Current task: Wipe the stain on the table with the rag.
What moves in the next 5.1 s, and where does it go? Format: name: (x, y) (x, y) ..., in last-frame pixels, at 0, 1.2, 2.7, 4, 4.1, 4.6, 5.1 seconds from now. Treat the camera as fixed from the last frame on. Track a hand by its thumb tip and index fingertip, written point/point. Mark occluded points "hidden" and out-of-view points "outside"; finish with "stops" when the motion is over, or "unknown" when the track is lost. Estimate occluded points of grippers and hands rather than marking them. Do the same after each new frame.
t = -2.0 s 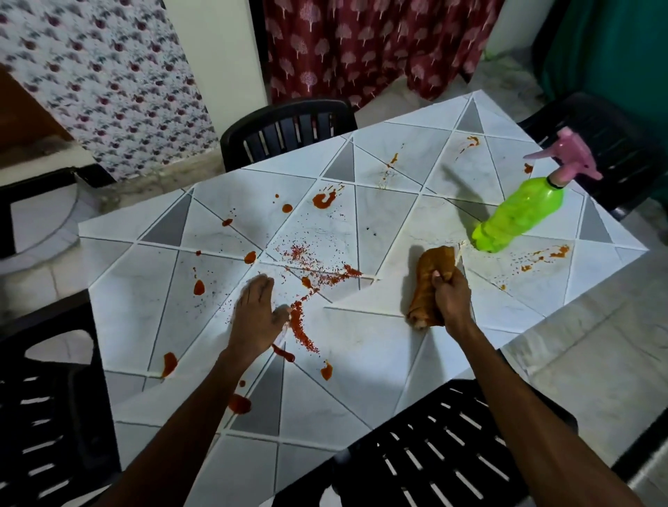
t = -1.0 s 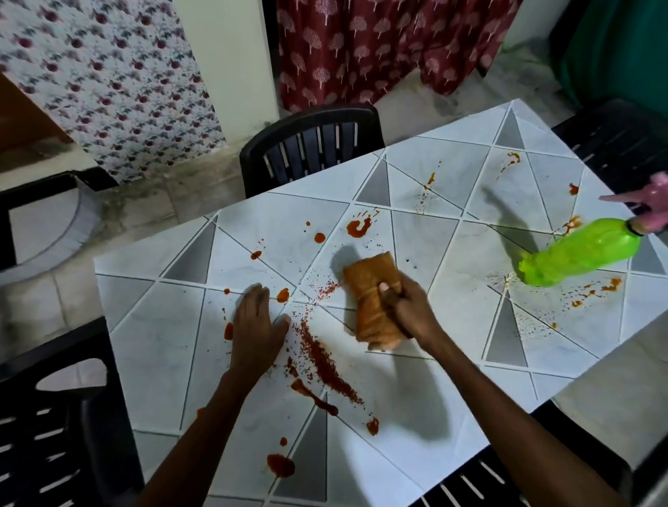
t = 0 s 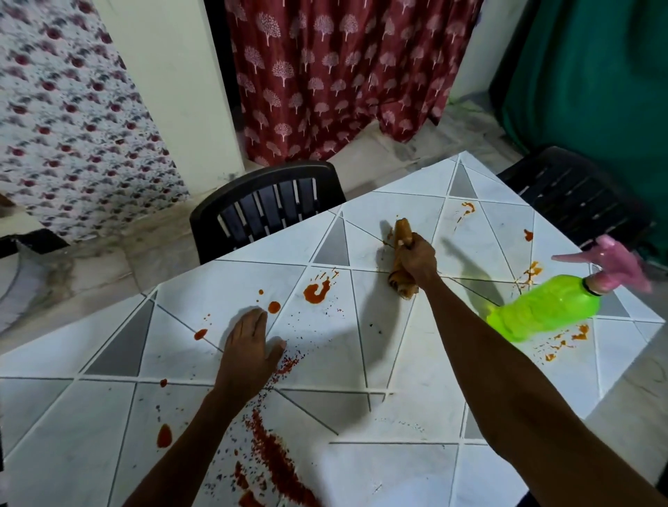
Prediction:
orange-brown rag: (403, 258) (290, 329) (155, 443) outside outside outside (216, 465)
left hand: (283, 337)/(262, 312) (195, 403)/(173, 377) (110, 460)/(71, 439) outside outside outside outside
right hand: (400, 243)/(403, 246) (287, 313)/(288, 312) (162, 450)/(158, 437) outside outside outside (225, 459)/(213, 446)

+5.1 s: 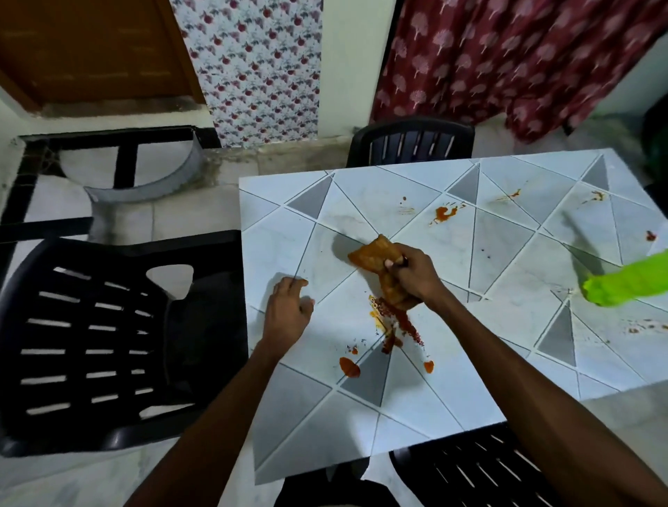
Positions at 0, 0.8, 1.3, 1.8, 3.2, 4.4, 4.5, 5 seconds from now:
orange-brown rag: (383, 268) (330, 302) (348, 248) (313, 221) (389, 227) (488, 328) (485, 341) (413, 333)
red crumbs: (400, 321) (400, 321) (400, 321) (400, 321) (400, 321) (400, 321) (400, 321) (390, 337)
left hand: (308, 300)/(305, 285) (271, 285)/(273, 265) (294, 273)/(294, 252) (293, 273)/(296, 252) (346, 283)/(340, 259) (358, 321)/(354, 299) (358, 324)/(354, 301) (346, 326)/(341, 305)
right hand: (391, 265)/(383, 257) (338, 304)/(322, 298) (362, 248)/(348, 243) (320, 221)/(313, 220) (398, 237)/(386, 227) (492, 323)/(485, 317) (491, 332)/(488, 332) (414, 316)/(416, 312)

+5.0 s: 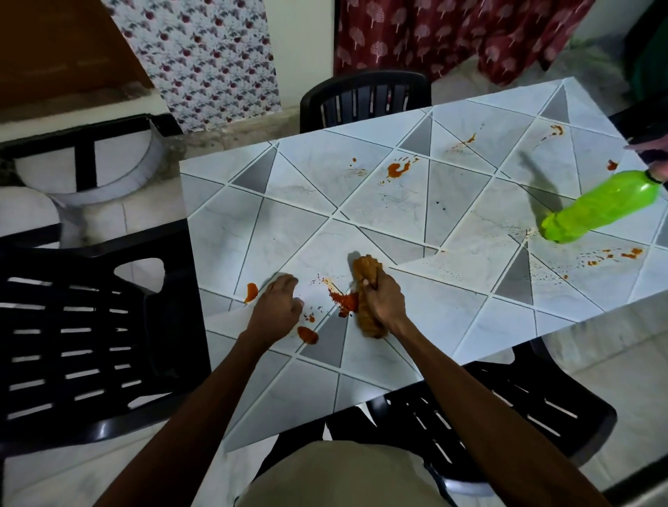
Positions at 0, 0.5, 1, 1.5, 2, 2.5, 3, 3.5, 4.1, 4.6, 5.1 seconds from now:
orange-brown rag: (366, 294) (302, 301) (297, 336) (294, 251) (286, 333) (227, 310) (272, 357) (209, 351) (280, 332) (281, 286) (298, 308)
red crumbs: (345, 301) (323, 323) (319, 360) stops
left hand: (299, 296)/(294, 276) (271, 323)/(267, 304) (254, 344)/(251, 325) (243, 338)/(227, 318) (248, 344)/(237, 325) (234, 374)/(230, 357) (236, 373)/(234, 375) (205, 392)/(203, 379) (237, 350)/(229, 335) (243, 340)/(235, 323) (249, 336)/(235, 321)
right hand: (363, 277)/(369, 274) (311, 312)/(301, 299) (308, 345)/(297, 330) (291, 246)/(281, 240) (298, 338)/(289, 327) (225, 310)/(223, 310) (284, 357)/(277, 348) (221, 349)/(211, 347) (298, 327)/(288, 328) (296, 293)/(281, 284) (309, 301)/(295, 300)

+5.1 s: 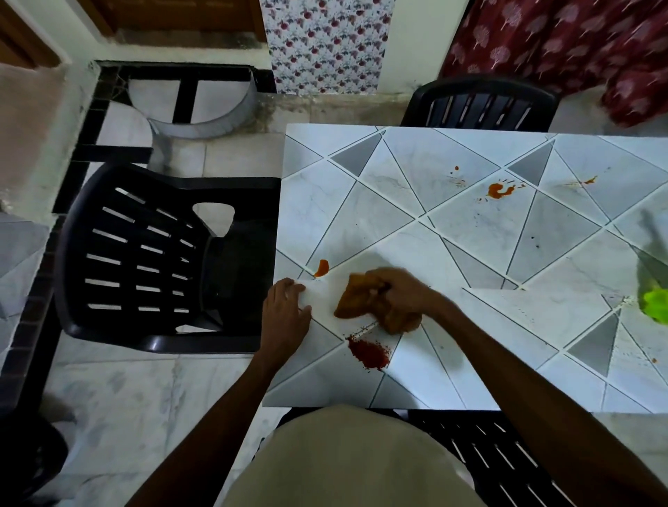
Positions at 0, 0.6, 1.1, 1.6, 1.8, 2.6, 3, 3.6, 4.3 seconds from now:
orange-brown rag: (367, 300) (377, 192) (361, 304) (431, 327) (480, 343) (369, 344) (365, 340) (344, 343) (412, 349)
red crumbs: (369, 353) (369, 353) (369, 353) (369, 353) (369, 353) (359, 358) (362, 369) stops
left hand: (311, 310)/(302, 291) (313, 308)/(301, 286) (319, 318)/(302, 291) (327, 344)/(311, 312) (329, 350)/(314, 319) (320, 400)/(307, 364) (317, 389)/(312, 371) (306, 393)/(312, 376) (315, 383)/(315, 362)
right hand: (381, 297)/(366, 291) (374, 196)/(370, 184) (377, 317)/(359, 297) (443, 326)/(431, 306) (485, 335)/(478, 327) (365, 335)/(363, 333) (374, 346)/(363, 324) (364, 358)/(337, 343) (416, 357)/(420, 343)

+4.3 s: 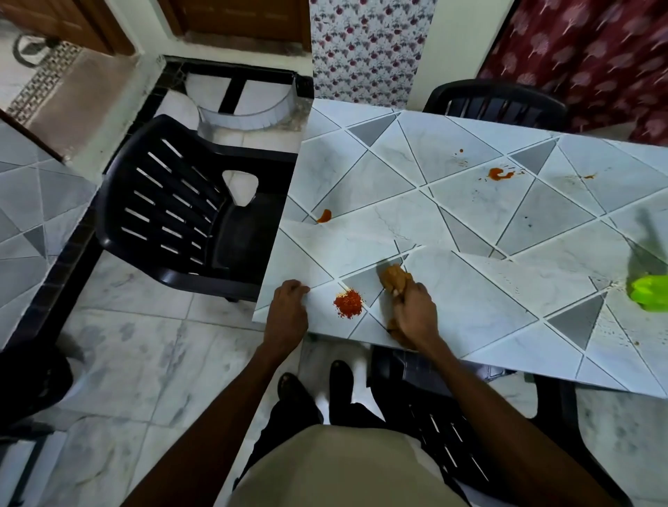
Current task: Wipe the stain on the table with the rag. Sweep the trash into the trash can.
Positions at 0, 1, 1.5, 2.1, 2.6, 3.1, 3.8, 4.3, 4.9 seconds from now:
orange-brown rag: (395, 290) (213, 276) outside outside outside (4, 380) outside outside (148, 425)
trash can with black liner: (33, 378) (33, 378) (33, 378) (33, 378) (33, 378) (35, 373) outside outside (156, 402)
left hand: (302, 307)/(306, 290) (155, 305)/(158, 294) outside outside outside (14, 411)/(19, 414) outside outside (90, 481)/(97, 454)
right hand: (397, 295)/(403, 286) (211, 255)/(213, 261) outside outside outside outside/(0, 380) outside outside (139, 437)/(156, 406)

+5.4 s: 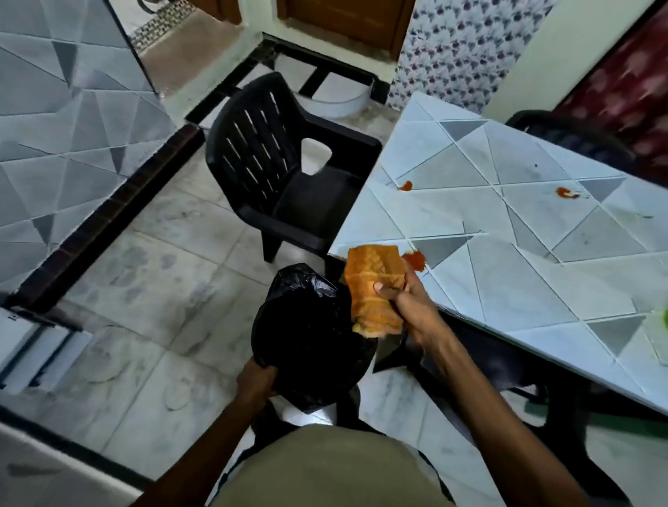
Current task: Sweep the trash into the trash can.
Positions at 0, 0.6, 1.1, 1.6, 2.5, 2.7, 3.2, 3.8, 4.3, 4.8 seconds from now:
orange-brown rag: (375, 289) (450, 221) (414, 246) (406, 297) (382, 294) (359, 309) (230, 291) (60, 259) (5, 223) (62, 251)
trash can with black liner: (313, 337) (370, 333) (375, 328) (367, 328) (366, 324) (345, 327) (211, 304) (61, 278) outside (50, 260)
left hand: (286, 362)/(275, 357) (351, 362)/(337, 362) (352, 354)/(343, 351) (346, 351)/(334, 350) (346, 348)/(333, 344) (324, 355)/(313, 350) (186, 341)/(183, 342) (41, 313)/(47, 324) outside (48, 284)/(41, 295)
right hand: (374, 289)/(382, 259) (460, 236)/(456, 219) (415, 260)/(410, 242) (424, 298)/(402, 280) (390, 291)/(382, 289) (364, 297)/(356, 297) (230, 277)/(227, 285) (59, 252)/(53, 247) outside/(5, 218) (60, 248)/(65, 247)

